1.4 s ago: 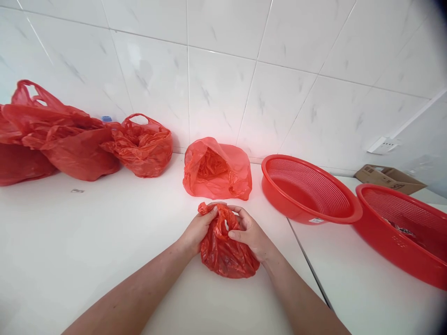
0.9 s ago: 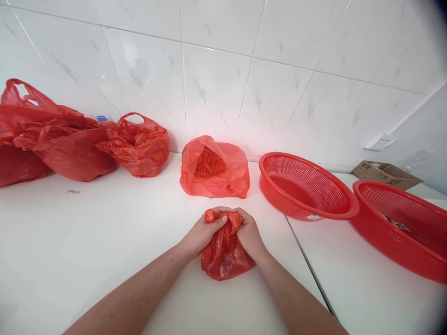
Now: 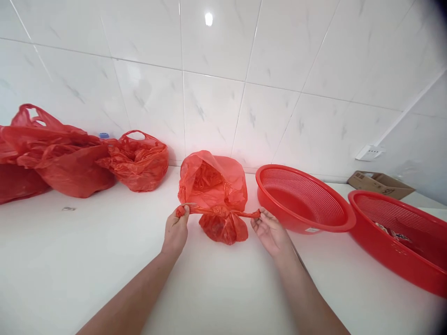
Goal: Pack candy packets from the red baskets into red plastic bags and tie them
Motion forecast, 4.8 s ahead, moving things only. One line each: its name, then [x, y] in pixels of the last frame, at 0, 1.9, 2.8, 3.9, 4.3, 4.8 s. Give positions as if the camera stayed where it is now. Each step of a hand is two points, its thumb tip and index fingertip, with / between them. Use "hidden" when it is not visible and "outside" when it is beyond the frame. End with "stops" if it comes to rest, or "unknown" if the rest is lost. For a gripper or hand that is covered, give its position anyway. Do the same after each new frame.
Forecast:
small filled red plastic bag: [223, 225] [72, 218] [70, 223] stops
large red plastic basket: [402, 238] [402, 238] [402, 238] outside [391, 302] [391, 298]
handful of candy packets: [391, 233] [391, 233] [391, 233] [355, 302] [323, 285] [315, 277]
left hand: [189, 205]/[195, 204] [124, 221]/[112, 203] [199, 215]/[199, 207] stops
right hand: [261, 213]/[263, 209] [233, 233]/[228, 227] [258, 228]/[259, 214] outside/[336, 310] outside/[294, 309] outside/[290, 304]

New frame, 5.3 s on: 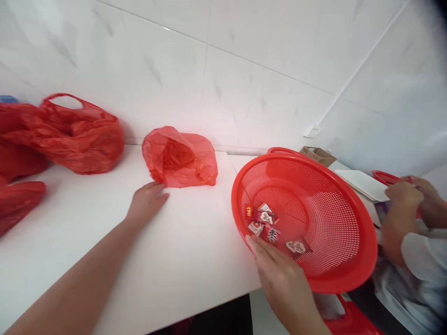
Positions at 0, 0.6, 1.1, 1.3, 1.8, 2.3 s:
large red plastic basket: [303, 221] [250, 200] stops
thin red plastic bag: hidden hidden [170, 160] [162, 164] [167, 224] [187, 202]
left hand: [166, 193]/[166, 186] [159, 190]/[165, 183] [152, 182]/[156, 176] [162, 185]/[156, 168] [166, 173]/[157, 164] [170, 187]/[171, 183]
right hand: [269, 261]/[249, 237] [183, 200]/[171, 193] [168, 161]/[167, 155] [166, 159]/[164, 162] [210, 199]/[205, 205] [211, 187]/[210, 187]

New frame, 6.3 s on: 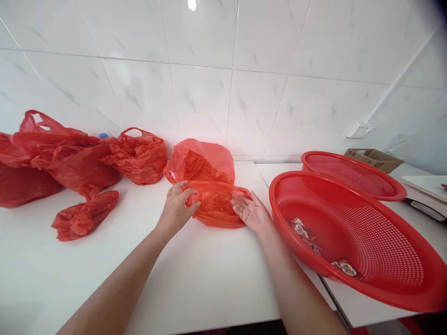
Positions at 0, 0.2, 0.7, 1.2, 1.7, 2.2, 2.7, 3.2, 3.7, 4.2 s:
thin red plastic bag: [218, 204] [218, 206] [222, 209] [224, 218] [224, 217] [229, 219] [233, 220] [222, 208] [223, 212] [224, 212]
handful of candy packets: [304, 234] [304, 234] [304, 234] [304, 234] [301, 233] [299, 215] [297, 194] [222, 211] [226, 216] [226, 216]
left hand: [197, 202]/[198, 195] [198, 203]/[196, 194] [197, 203]/[194, 194] [195, 202]/[193, 196] [196, 202]/[194, 196] [198, 202]/[197, 198] [202, 210]/[197, 194] [191, 213]/[193, 191] stops
right hand: [249, 193]/[240, 196] [236, 198]/[233, 198] [242, 220]/[235, 209] [338, 271]/[336, 260] [312, 256]/[290, 227] unknown

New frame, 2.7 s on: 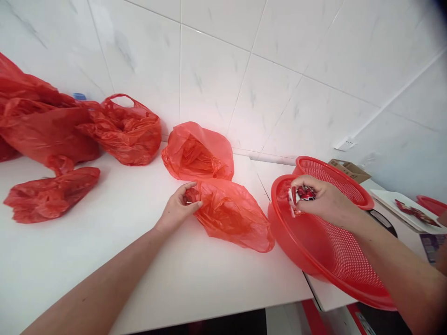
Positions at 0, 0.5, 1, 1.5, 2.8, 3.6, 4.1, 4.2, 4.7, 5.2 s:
thin red plastic bag: [233, 214] [222, 202] [222, 205] [224, 205] [218, 208] [215, 216] [212, 216] [213, 216] [214, 213] [214, 210]
handful of candy packets: [301, 196] [221, 204] [225, 209] [225, 209] hidden [217, 213] [214, 211] [214, 211] [215, 210] [215, 206]
left hand: [202, 201]/[196, 183] [190, 204]/[193, 180] [188, 203]/[191, 180] [190, 201]/[190, 180] [220, 214]/[229, 215] [203, 213]/[209, 206] [196, 207]/[204, 197] [197, 207]/[204, 198] [195, 204]/[204, 195] [190, 208]/[205, 199]
right hand: [297, 205]/[291, 199] [221, 219]/[215, 206] unknown

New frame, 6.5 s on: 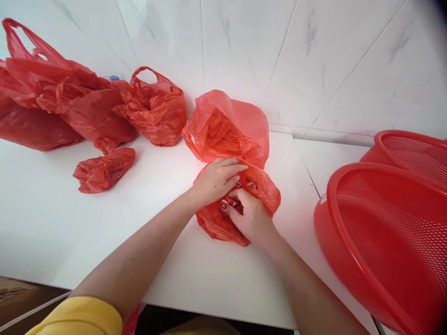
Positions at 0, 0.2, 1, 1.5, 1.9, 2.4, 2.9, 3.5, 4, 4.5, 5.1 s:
handful of candy packets: [234, 197] [250, 222] stops
red and white candy packet: hidden [238, 195] [243, 196] [243, 195] [242, 194] [242, 194] [242, 194] [241, 194] [240, 196] [235, 199] [225, 183]
left hand: [235, 176]/[249, 169] [228, 180]/[244, 174] [239, 194]/[244, 194] [242, 202]/[244, 198] [242, 201]/[243, 196] [241, 202]/[243, 197] [240, 200]/[242, 195] [229, 191]/[235, 176] [235, 194]/[237, 182] [237, 200]/[237, 181] [225, 186]/[226, 181]
right hand: [230, 206]/[227, 199] [241, 197]/[243, 195] [247, 191]/[247, 187] [248, 190]/[247, 184] [250, 187]/[247, 183] [250, 187]/[251, 186] [251, 186]/[252, 187] [251, 186]/[252, 187] [249, 188]/[249, 188] [246, 189]/[242, 190] [258, 187]/[252, 184]

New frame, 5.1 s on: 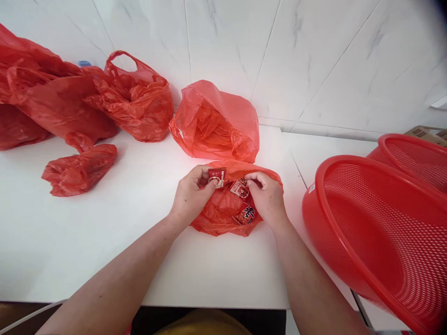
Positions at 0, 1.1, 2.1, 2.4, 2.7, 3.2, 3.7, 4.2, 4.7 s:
red and white candy packet: [217, 178] [217, 178] [224, 183] [221, 184] [218, 183] [213, 177] [213, 177] [210, 176] [206, 173]
red and white candy packet: [240, 189] [238, 192] [236, 194] [235, 196] [232, 192] [229, 186] [228, 185] [225, 183] [222, 180]
left hand: [217, 181]/[217, 176] [216, 180]/[216, 168] [227, 186]/[227, 176] [233, 197]/[229, 179] [230, 194]/[227, 178] [228, 187]/[222, 173] [227, 187]/[222, 173] [224, 185]/[218, 170] [220, 182]/[214, 169]
right hand: [250, 181]/[244, 178] [244, 190]/[243, 182] [240, 186]/[244, 178] [238, 188]/[241, 180] [242, 183]/[243, 180] [239, 185]/[238, 182] [245, 180]/[240, 179] [252, 177]/[245, 173] [256, 175]/[247, 173]

